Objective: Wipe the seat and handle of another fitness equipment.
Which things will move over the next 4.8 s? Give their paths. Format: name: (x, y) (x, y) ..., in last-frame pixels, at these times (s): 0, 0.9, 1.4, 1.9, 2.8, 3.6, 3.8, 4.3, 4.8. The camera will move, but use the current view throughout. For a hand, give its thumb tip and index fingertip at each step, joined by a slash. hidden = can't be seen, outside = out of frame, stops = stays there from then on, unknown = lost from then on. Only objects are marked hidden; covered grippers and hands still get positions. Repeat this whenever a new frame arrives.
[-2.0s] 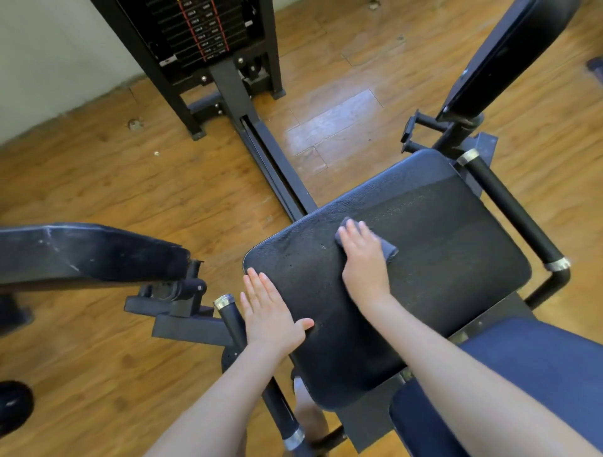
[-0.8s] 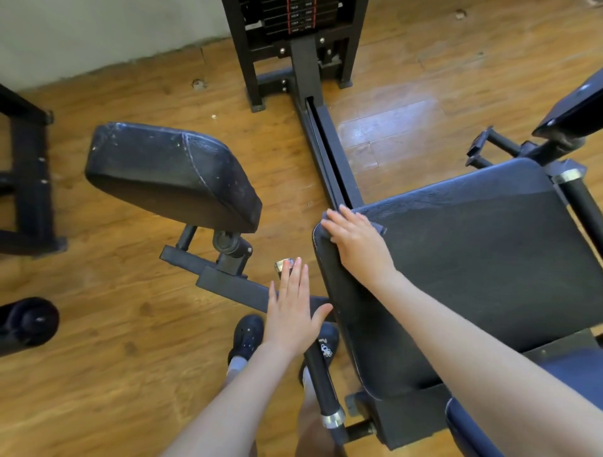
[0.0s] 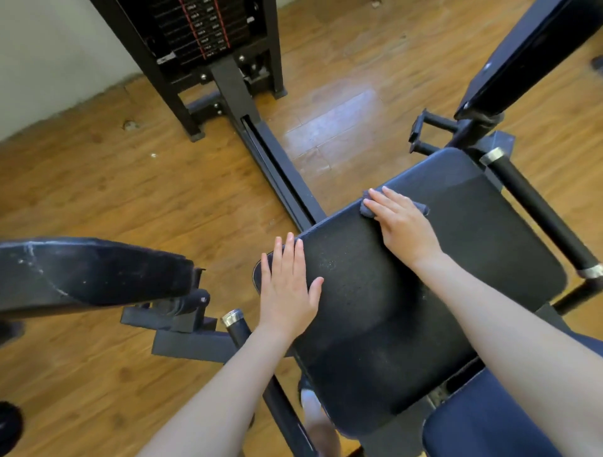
small grey-blue cleaning cloth: (392, 206) (424, 175) (417, 180) (531, 261) (522, 248) (483, 256) (512, 295) (397, 195) (489, 307)
left hand: (319, 271)/(296, 234) (369, 229)/(358, 191) (366, 233)/(353, 200) (362, 238)/(355, 201) (364, 237)/(356, 200) (365, 236)/(359, 197) (365, 236)/(359, 197) (365, 236)/(352, 200) (364, 237)/(354, 200)
right hand: (385, 219)/(370, 204) (405, 177)/(399, 170) (404, 187)/(399, 169) (520, 262)/(531, 246) (513, 249)/(519, 232) (472, 259)/(478, 241) (504, 298)/(514, 283) (386, 190)/(377, 185) (485, 311)/(487, 297)

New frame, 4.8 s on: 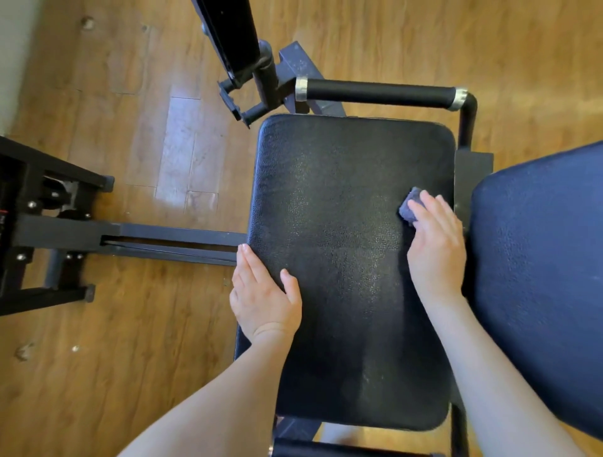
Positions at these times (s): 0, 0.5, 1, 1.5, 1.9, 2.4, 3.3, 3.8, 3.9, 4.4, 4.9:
small grey-blue cleaning cloth: (422, 212) (308, 209) (308, 209) (278, 243) (310, 252) (372, 251) (316, 306) (423, 309) (420, 313) (292, 305) (296, 355)
left hand: (283, 270)/(244, 246) (283, 269)/(241, 246) (284, 267)/(241, 242) (295, 372)/(230, 314) (300, 382)/(234, 313) (299, 379)/(235, 313) (300, 376)/(229, 319) (297, 376)/(225, 326) (297, 385)/(223, 347) (297, 407)/(224, 364) (295, 406)/(226, 362)
right hand: (423, 220)/(413, 204) (294, 228)/(286, 203) (298, 219)/(287, 201) (258, 256)/(249, 233) (302, 262)/(289, 246) (373, 267)/(368, 248) (306, 322)/(294, 303) (421, 324)/(416, 298) (413, 332)/(413, 305) (295, 315)/(277, 290) (288, 372)/(274, 350)

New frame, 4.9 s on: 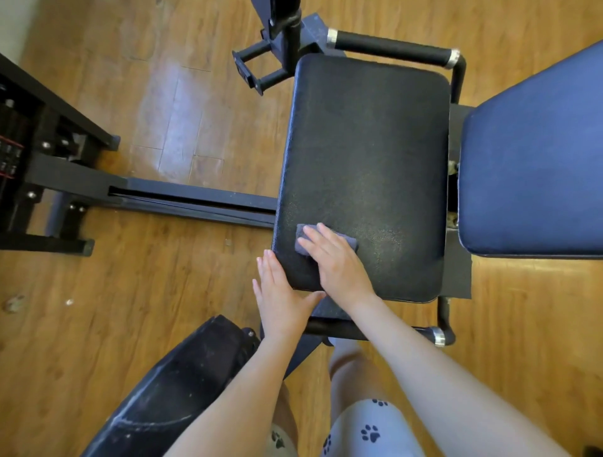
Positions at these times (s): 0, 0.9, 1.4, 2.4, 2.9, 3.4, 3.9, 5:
small grey-blue cleaning cloth: (324, 241) (360, 262) (348, 276) (430, 307) (439, 273) (385, 284) (337, 277) (291, 170)
left hand: (321, 284)/(264, 248) (316, 292)/(264, 253) (307, 299)/(262, 258) (319, 303)/(283, 253) (314, 299)/(284, 253) (298, 300)/(282, 250) (301, 298)/(260, 265) (283, 252)/(249, 245)
right hand: (319, 252)/(304, 241) (365, 270)/(353, 252) (345, 284)/(325, 285) (432, 304)/(443, 293) (434, 286)/(442, 262) (382, 309)/(362, 291) (343, 299)/(319, 293) (277, 186)/(280, 189)

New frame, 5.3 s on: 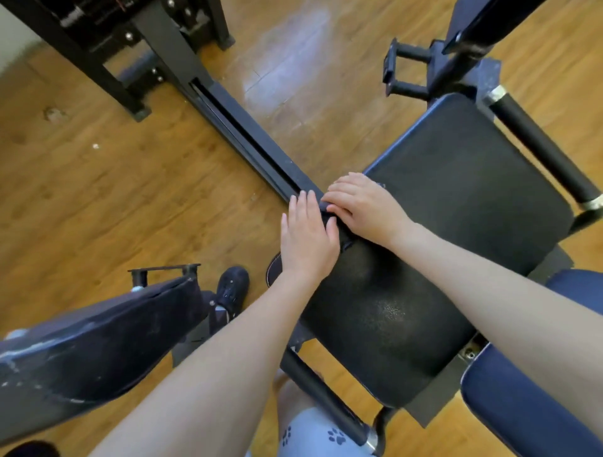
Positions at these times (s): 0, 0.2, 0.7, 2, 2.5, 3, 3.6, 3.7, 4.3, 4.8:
small grey-blue cleaning cloth: (351, 202) (396, 157) (394, 157) (511, 138) (493, 130) (563, 205) (512, 265) (488, 285) (422, 277) (422, 265)
left hand: (329, 212)/(307, 186) (346, 206)/(324, 182) (345, 210)/(325, 197) (341, 213)/(325, 198) (341, 212)/(326, 198) (344, 210)/(330, 197) (342, 210)/(325, 197) (343, 210)/(326, 197) (346, 209)/(328, 196) (346, 208)/(328, 193)
right hand: (330, 203)/(329, 202) (383, 148)/(379, 153) (379, 163)/(371, 156) (497, 133)/(503, 122) (481, 127)/(485, 114) (567, 192)/(556, 191) (489, 254)/(522, 258) (463, 272)/(499, 277) (405, 270)/(428, 258) (408, 265)/(422, 250)

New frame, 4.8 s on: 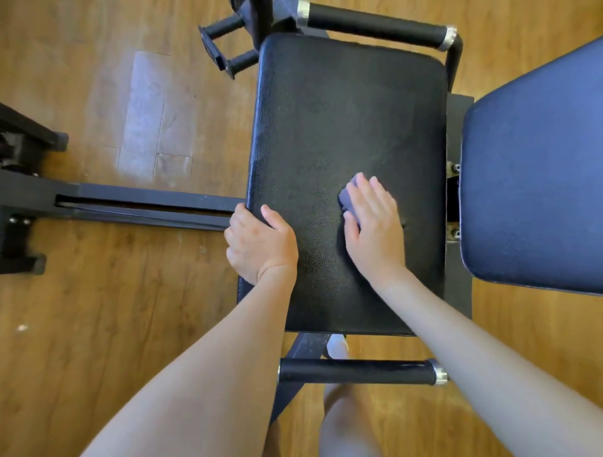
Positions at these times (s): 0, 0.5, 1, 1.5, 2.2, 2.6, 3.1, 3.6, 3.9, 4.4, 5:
small grey-blue cleaning cloth: (361, 199) (365, 125) (330, 199) (267, 258) (318, 310) (311, 367) (358, 371) (426, 368) (341, 366) (429, 377) (427, 374)
left hand: (261, 205)/(239, 204) (262, 205)/(239, 204) (265, 205)/(243, 205) (310, 368)/(248, 387) (328, 384)/(248, 373) (315, 400)/(250, 369) (316, 402)/(262, 364) (314, 412)/(262, 366) (313, 408)/(262, 364) (312, 403)/(265, 368) (368, 398)/(332, 353)
right hand: (350, 209)/(352, 187) (359, 133)/(364, 109) (325, 215)/(311, 194) (262, 285)/(242, 268) (318, 326)/(292, 316) (314, 393)/(292, 366) (325, 386)/(329, 356) (412, 379)/(407, 355) (319, 380)/(314, 353) (416, 386)/(404, 357) (416, 378)/(407, 356)

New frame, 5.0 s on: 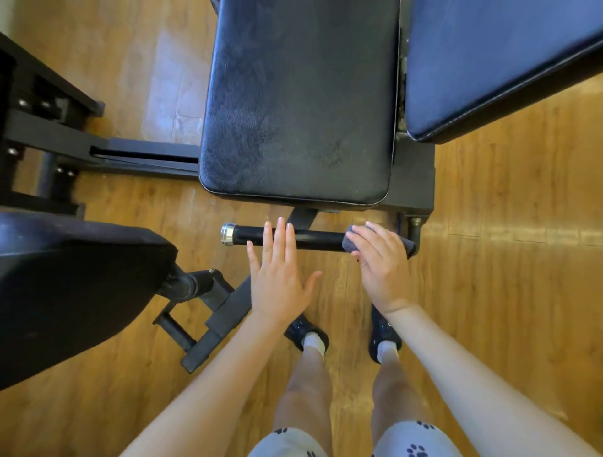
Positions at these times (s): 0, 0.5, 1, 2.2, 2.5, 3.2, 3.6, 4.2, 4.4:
small grey-blue cleaning cloth: (371, 242) (333, 141) (339, 18) outside outside outside (367, 7) (352, 104) (352, 120)
left hand: (319, 271)/(287, 230) (282, 156)/(257, 125) (280, 38)/(255, 15) (277, 53)/(259, 33) (275, 55)/(256, 35) (277, 54)/(258, 39) (280, 43)/(257, 13) (281, 88)/(262, 57) (285, 130)/(270, 98)
right hand: (360, 245)/(354, 228) (317, 156)/(322, 132) (336, 22)/(332, 5) outside outside outside (357, 23)/(356, 3) (340, 128)/(346, 91) (337, 147)/(346, 109)

